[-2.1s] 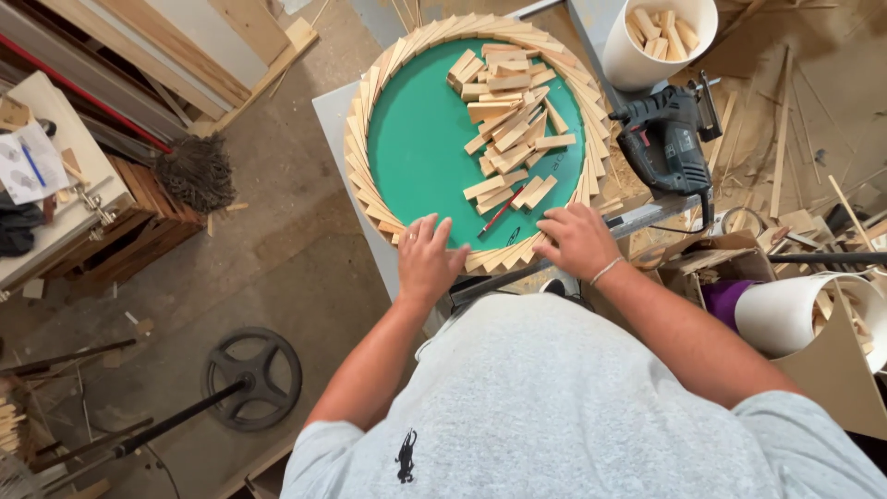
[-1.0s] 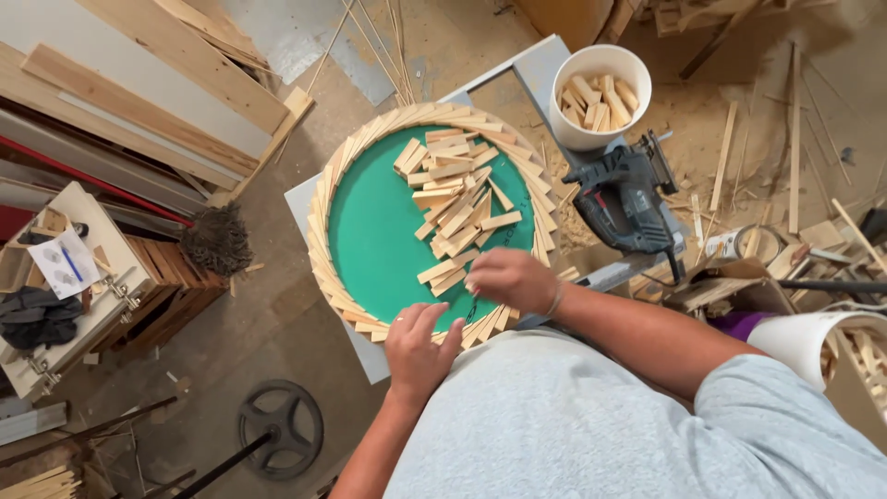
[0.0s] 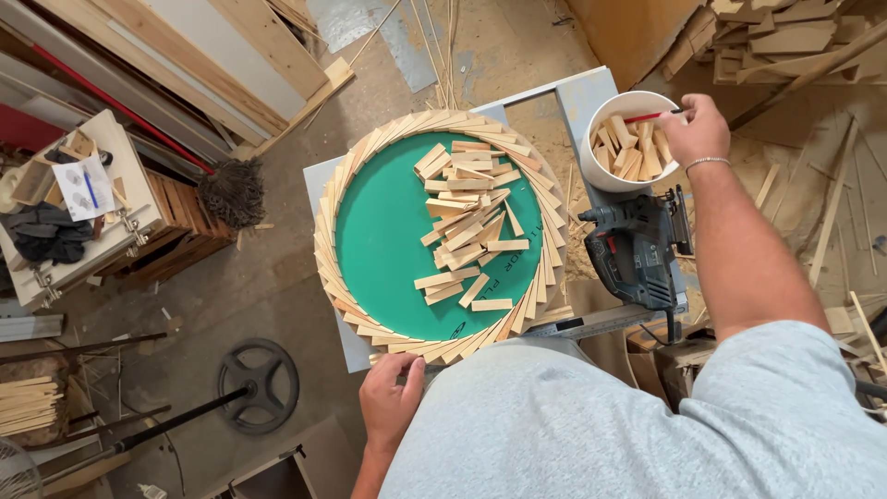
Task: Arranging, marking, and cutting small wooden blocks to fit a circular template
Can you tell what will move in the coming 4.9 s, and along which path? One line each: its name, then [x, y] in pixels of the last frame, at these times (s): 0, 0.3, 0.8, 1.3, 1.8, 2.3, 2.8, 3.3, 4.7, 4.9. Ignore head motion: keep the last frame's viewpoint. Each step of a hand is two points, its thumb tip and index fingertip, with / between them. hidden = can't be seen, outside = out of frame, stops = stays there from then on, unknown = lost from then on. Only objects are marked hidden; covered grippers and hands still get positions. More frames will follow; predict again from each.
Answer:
white bucket of wooden blocks: [632, 141] [633, 142] [624, 119] stops
left hand: [418, 361]/[422, 364] [419, 358]/[423, 364] [428, 354]/[423, 347] [447, 311]/[430, 276] [425, 307]/[412, 299] [460, 315]/[458, 307] [460, 304]/[461, 297] [472, 316]/[469, 290] [459, 308]/[426, 260] [453, 311]/[419, 263]
right hand: [665, 115]/[682, 102] [668, 140]/[674, 157] [663, 136]/[666, 141] [512, 253]/[508, 225] [485, 275]/[481, 260] [465, 184]/[475, 152] [457, 199]/[461, 169] [556, 209]/[552, 209] [432, 179]/[446, 141] [431, 199]/[441, 157]

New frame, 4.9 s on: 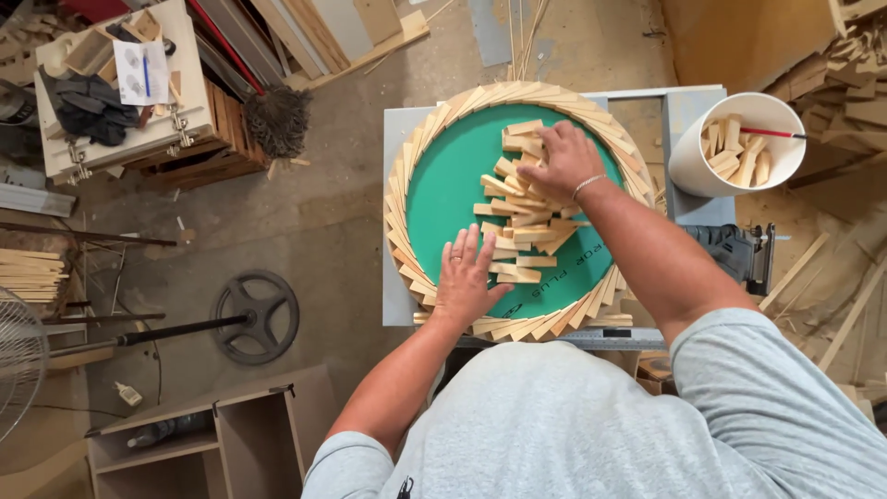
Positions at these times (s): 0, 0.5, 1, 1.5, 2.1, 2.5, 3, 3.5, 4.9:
bunch of small wooden blocks: hidden hidden [527, 176] [529, 183] [532, 181] [582, 189] [595, 230] [579, 234] [547, 222]
left hand: [511, 288]/[495, 231] [511, 277]/[506, 232] [514, 279]/[507, 239] [507, 284]/[506, 239] [511, 282]/[510, 249] [499, 282]/[488, 261] [491, 287]/[498, 248] [495, 272]/[500, 251] [470, 275]/[461, 247]
right hand: [517, 171]/[537, 131] [511, 208]/[536, 177] [529, 197]/[541, 174] [532, 203]/[541, 176] [538, 199]/[542, 182] [569, 209]/[583, 188] [587, 247]/[601, 241] [563, 254]/[598, 227] [527, 243]/[553, 209]

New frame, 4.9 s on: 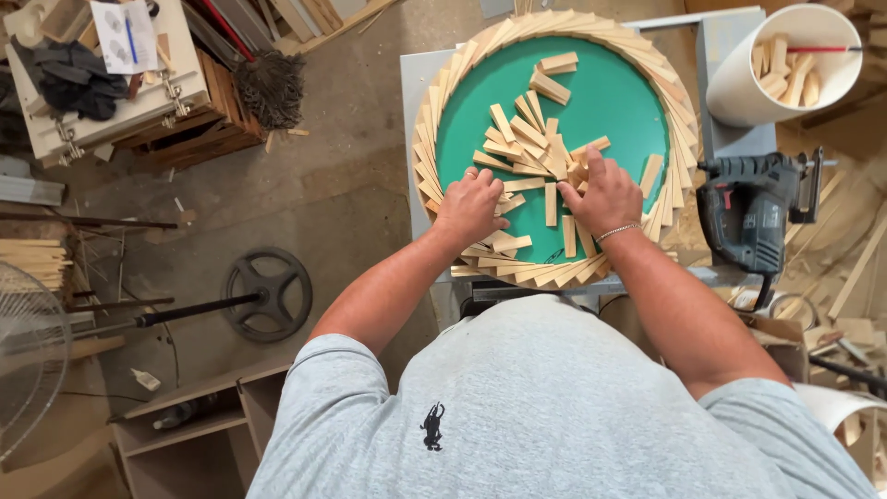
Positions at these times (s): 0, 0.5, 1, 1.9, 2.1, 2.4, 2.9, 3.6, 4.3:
bunch of small wooden blocks: [582, 164] [586, 158] [601, 158] [608, 157] [590, 169] [509, 204] outside outside outside
bunch of small wooden blocks: [504, 204] [497, 190] [498, 176] [490, 255] [479, 320] [435, 402] outside outside outside
left hand: [503, 226]/[493, 197] [496, 207]/[495, 190] [499, 197]/[496, 174] [502, 249]/[494, 251] [480, 298]/[472, 310] [431, 393]/[430, 395] outside outside outside
right hand: [561, 188]/[588, 149] [576, 177]/[586, 145] [601, 174]/[604, 156] [613, 168]/[608, 151] [595, 179]/[591, 163] [514, 217]/[510, 207] outside outside outside

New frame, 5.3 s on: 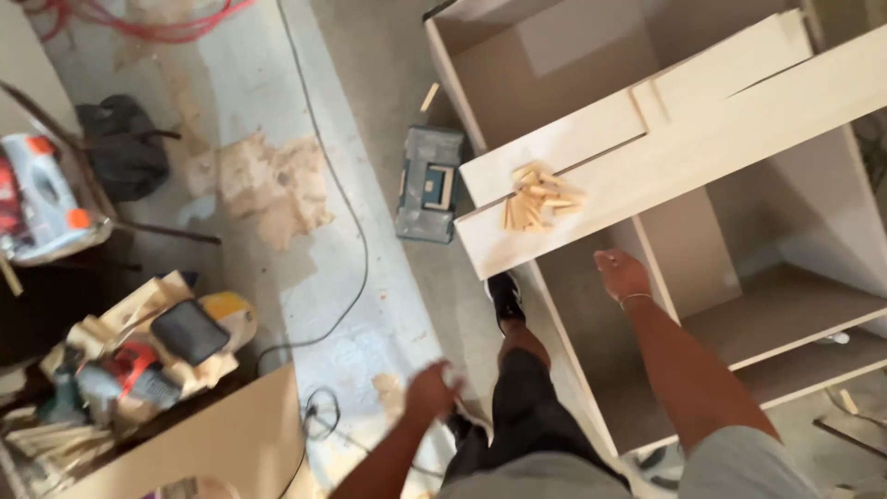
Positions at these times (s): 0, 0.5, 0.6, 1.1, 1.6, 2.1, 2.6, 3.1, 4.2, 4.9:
short pale plywood board: [728, 72] [728, 72] [700, 134] [751, 131] [745, 105] stops
left hand: [466, 377]/[450, 359] [596, 407]/[588, 386] [599, 401]/[590, 381] [598, 384]/[589, 367] [597, 389]/[581, 371] [462, 475]/[440, 457] outside outside outside outside
right hand: [593, 255]/[599, 252] [666, 154]/[666, 145] [685, 122]/[680, 120] [695, 181]/[692, 188] [655, 215]/[666, 222] [483, 316]/[493, 306] outside outside outside outside

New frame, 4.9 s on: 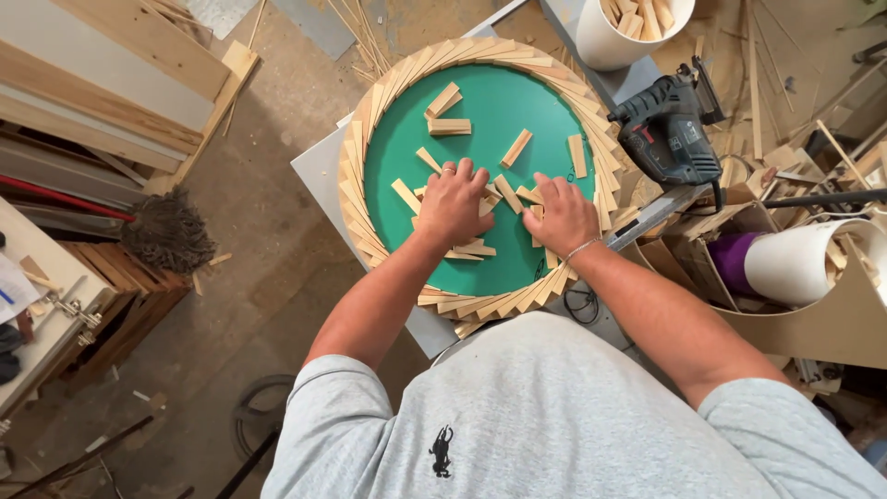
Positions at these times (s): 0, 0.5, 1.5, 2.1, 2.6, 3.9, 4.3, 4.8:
bunch of small wooden blocks: [474, 201] [477, 192] [516, 195] [685, 395] outside outside outside outside
bunch of small wooden blocks: [529, 198] [555, 155] [658, 302] outside outside outside stops
left hand: [487, 219]/[479, 182] [486, 211]/[475, 185] [536, 220]/[519, 193] [713, 420]/[702, 409] outside outside outside outside
right hand: [527, 213]/[538, 177] [552, 176]/[559, 157] [643, 306]/[661, 297] outside outside outside outside outside

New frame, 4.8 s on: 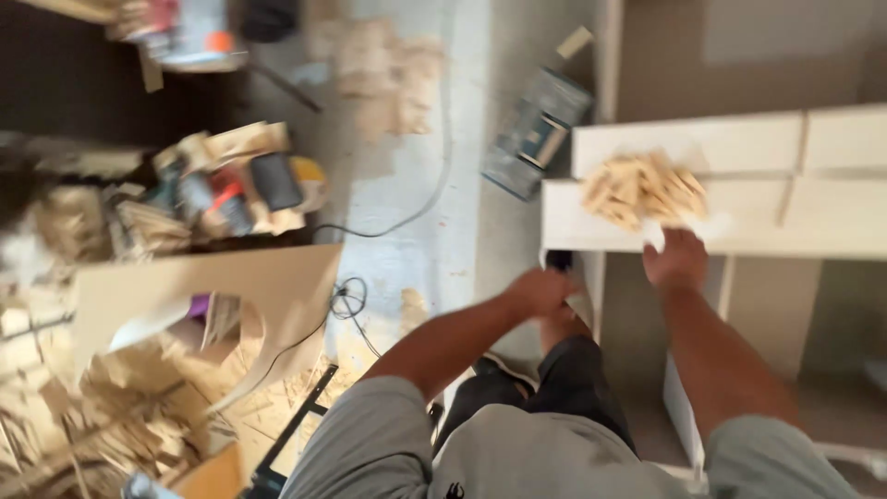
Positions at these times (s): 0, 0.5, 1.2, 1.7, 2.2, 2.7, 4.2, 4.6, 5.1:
bunch of small wooden blocks: outside outside outside outside outside outside outside outside [249, 484]
bunch of small wooden blocks: hidden outside outside outside outside outside outside [194, 473] [363, 401]
left hand: [576, 312]/[576, 295] outside/[346, 492] outside outside outside outside outside outside outside
right hand: [647, 242]/[664, 227] [513, 340]/[522, 326] outside/[262, 493] outside outside outside outside [222, 474]/[214, 435] [382, 414]/[388, 374]

